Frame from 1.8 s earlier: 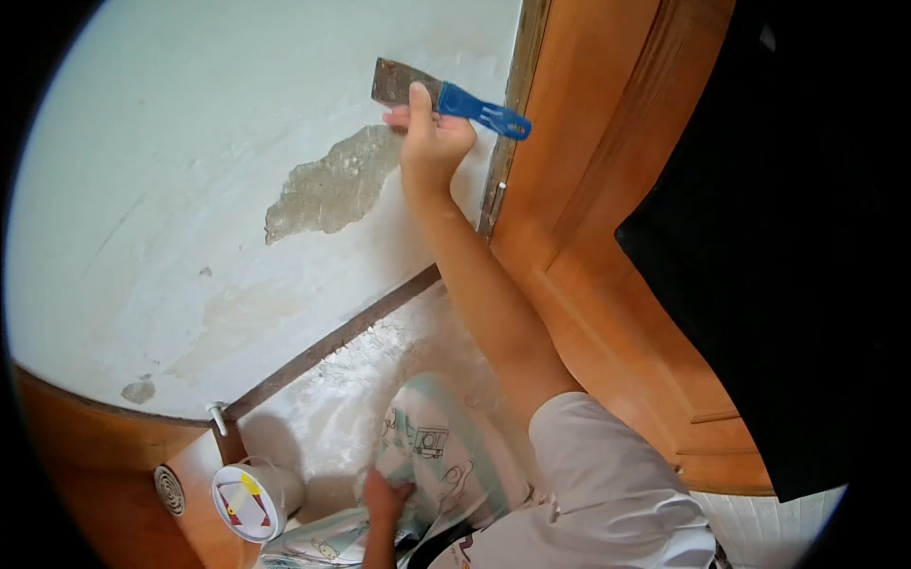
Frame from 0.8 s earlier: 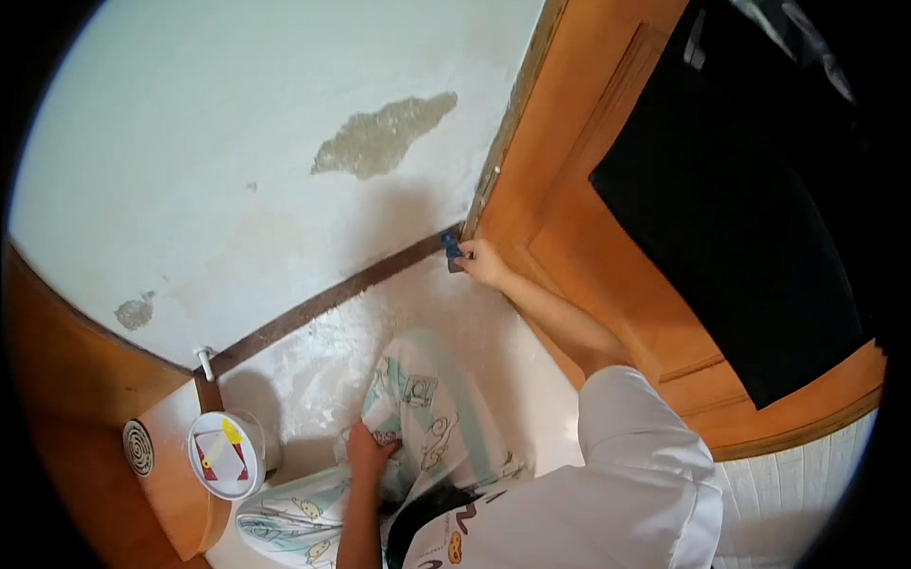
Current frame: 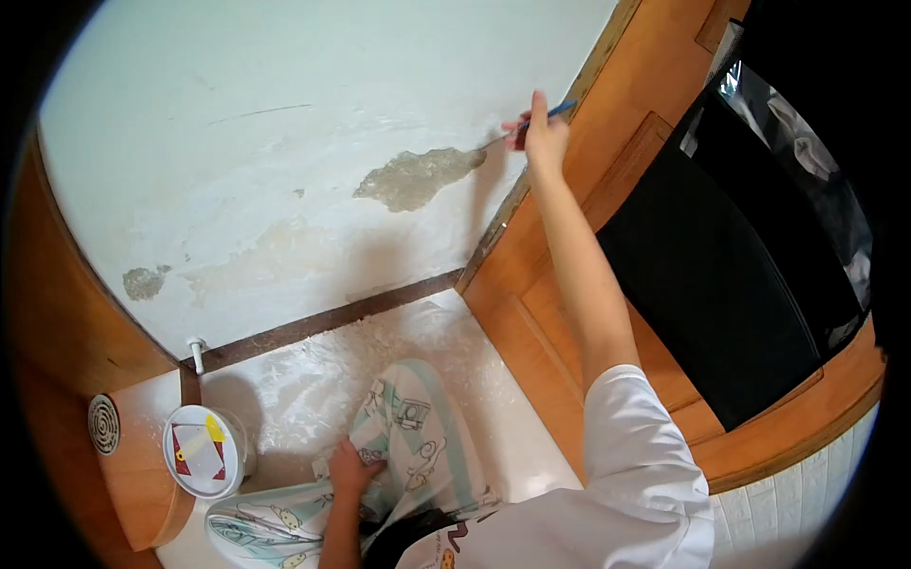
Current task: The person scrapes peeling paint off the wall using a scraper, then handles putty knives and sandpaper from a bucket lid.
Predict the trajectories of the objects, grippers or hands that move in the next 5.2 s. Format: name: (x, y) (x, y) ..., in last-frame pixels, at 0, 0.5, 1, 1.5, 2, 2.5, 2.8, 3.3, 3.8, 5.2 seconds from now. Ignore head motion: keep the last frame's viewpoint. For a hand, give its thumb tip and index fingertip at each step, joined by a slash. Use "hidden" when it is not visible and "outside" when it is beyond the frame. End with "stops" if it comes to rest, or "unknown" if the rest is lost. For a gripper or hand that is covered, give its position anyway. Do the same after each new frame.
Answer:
blue-handled metal scraper: (530, 125) (540, 91) (540, 69) (535, 78) (526, 86) (534, 84) (534, 84) (525, 84) (492, 106) (498, 88)
left hand: (383, 466)/(349, 443) (381, 465)/(350, 442) (364, 432)/(349, 429) (358, 430)/(346, 426) stops
right hand: (538, 92)/(517, 117) (548, 56)/(552, 64) (571, 37)/(562, 49) (597, 58)/(562, 67) (590, 77)/(562, 83) (606, 79)/(573, 71) (593, 70)/(581, 69) (589, 67)/(566, 73) (561, 76)/(546, 82) (564, 54)/(539, 66)

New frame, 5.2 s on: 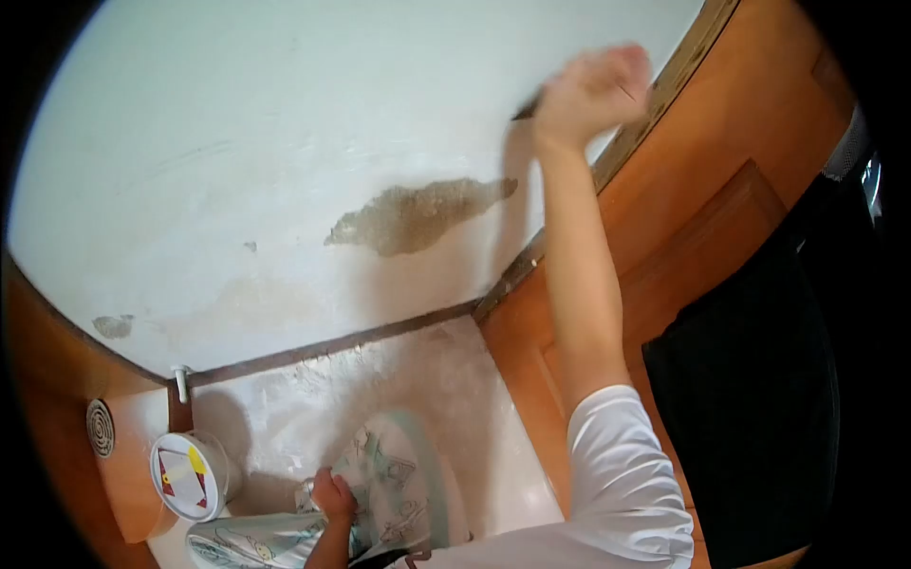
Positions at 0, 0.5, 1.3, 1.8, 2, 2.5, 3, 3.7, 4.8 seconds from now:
blue-handled metal scraper: (537, 102) (538, 109) (558, 103) (512, 113) (527, 119) (550, 93) (543, 96) (538, 97) (565, 117)
right hand: (656, 56)/(609, 70) (606, 42)/(579, 62) (606, 48)/(582, 67) (603, 48)/(585, 68) (585, 52)/(567, 71) (661, 40)/(626, 62) (657, 43)/(620, 57) (659, 36)/(616, 57) (638, 77)/(619, 88)

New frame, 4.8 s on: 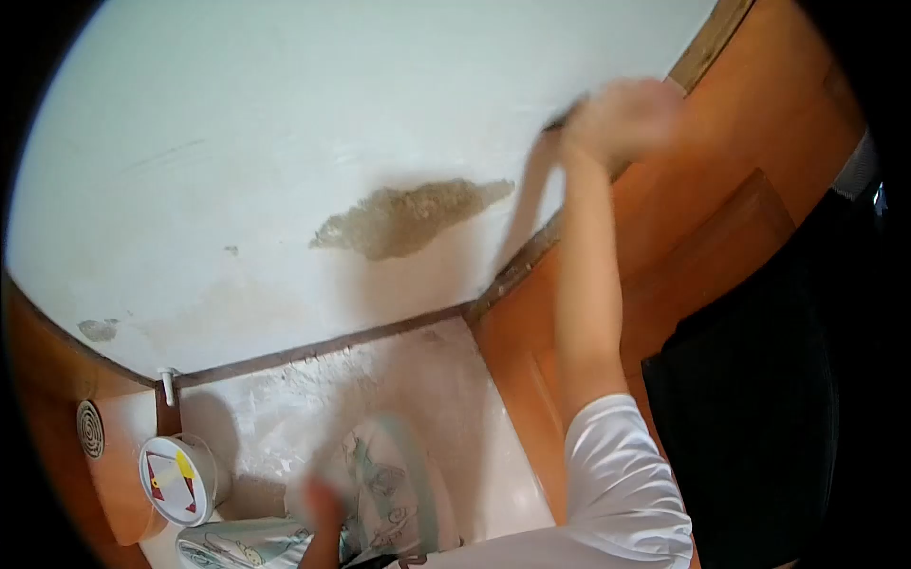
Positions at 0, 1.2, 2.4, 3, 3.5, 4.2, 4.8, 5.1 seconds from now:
blue-handled metal scraper: (567, 118) (577, 125) (569, 132) (585, 150) (583, 140) (593, 148) (588, 151) (571, 165)
right hand: (647, 77)/(625, 89) (705, 106)/(654, 110) (683, 98)/(648, 109) (665, 127)/(641, 130) (689, 130)/(649, 133) (705, 142)/(662, 142) (673, 135)/(643, 141) (643, 129)/(618, 138)

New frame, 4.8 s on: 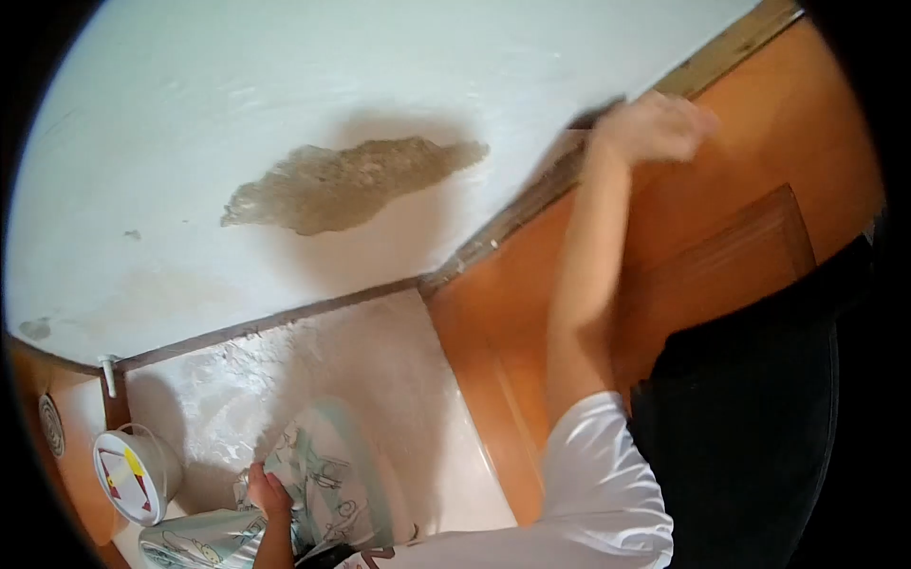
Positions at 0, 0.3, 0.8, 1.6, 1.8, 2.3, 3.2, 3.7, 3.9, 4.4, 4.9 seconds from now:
blue-handled metal scraper: (592, 121) (570, 135) (564, 132) (573, 216) (468, 311) (456, 372) (681, 69) (648, 67) (689, 77) (635, 80) (652, 74)
right hand: (703, 123)/(664, 121) (670, 107)/(634, 111) (669, 101)/(635, 107) (600, 208)/(574, 209) (466, 298)/(463, 310) (456, 357)/(452, 360) (784, 86)/(751, 78) (756, 50)/(708, 47) (798, 97)/(756, 94) (760, 90)/(706, 76) (721, 47)/(677, 52)

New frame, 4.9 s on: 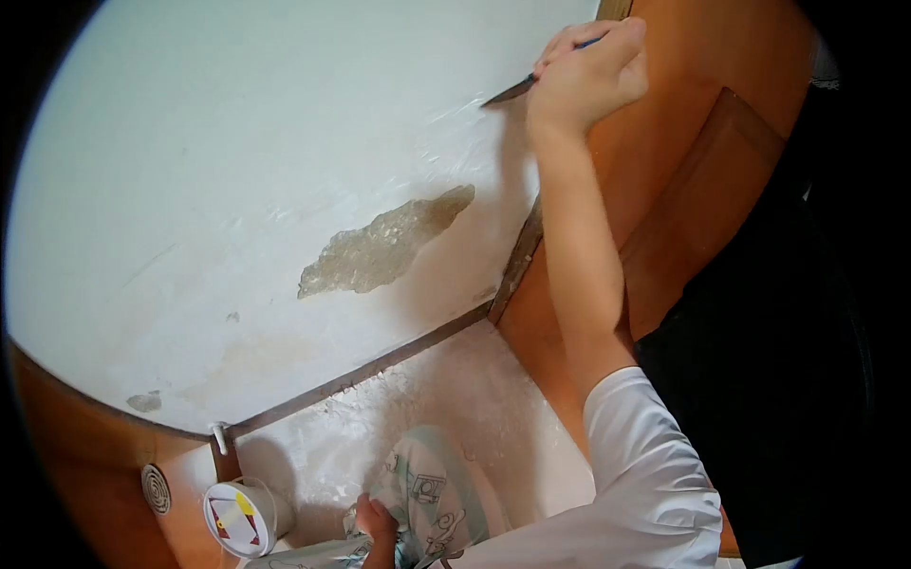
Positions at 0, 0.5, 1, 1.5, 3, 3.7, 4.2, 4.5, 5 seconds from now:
blue-handled metal scraper: (531, 80) (499, 98) (488, 82) (501, 70) (507, 97) (511, 75) (511, 74) (505, 76) (502, 75)
right hand: (569, 16)/(540, 48) (579, 12)/(541, 41) outside/(533, 16) outside/(552, 16) (593, 23)/(555, 55) (610, 11)/(570, 32) outside/(556, 21) (597, 3)/(563, 32) outside/(552, 36)

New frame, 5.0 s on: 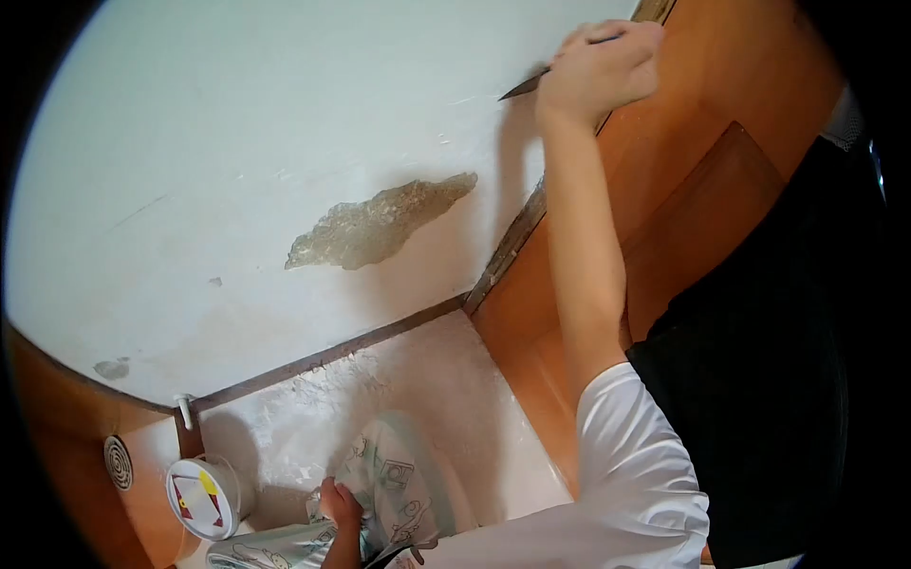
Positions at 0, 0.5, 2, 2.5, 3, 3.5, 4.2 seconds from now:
blue-handled metal scraper: (541, 75) (531, 77) (475, 417) (578, 207) (624, 97) (592, 133) (573, 140)
right hand: (651, 27)/(598, 49) (646, 30)/(591, 50) (510, 363)/(491, 382) (656, 160)/(612, 182) (721, 101)/(673, 92) (669, 114)/(626, 120) (658, 117)/(619, 126)

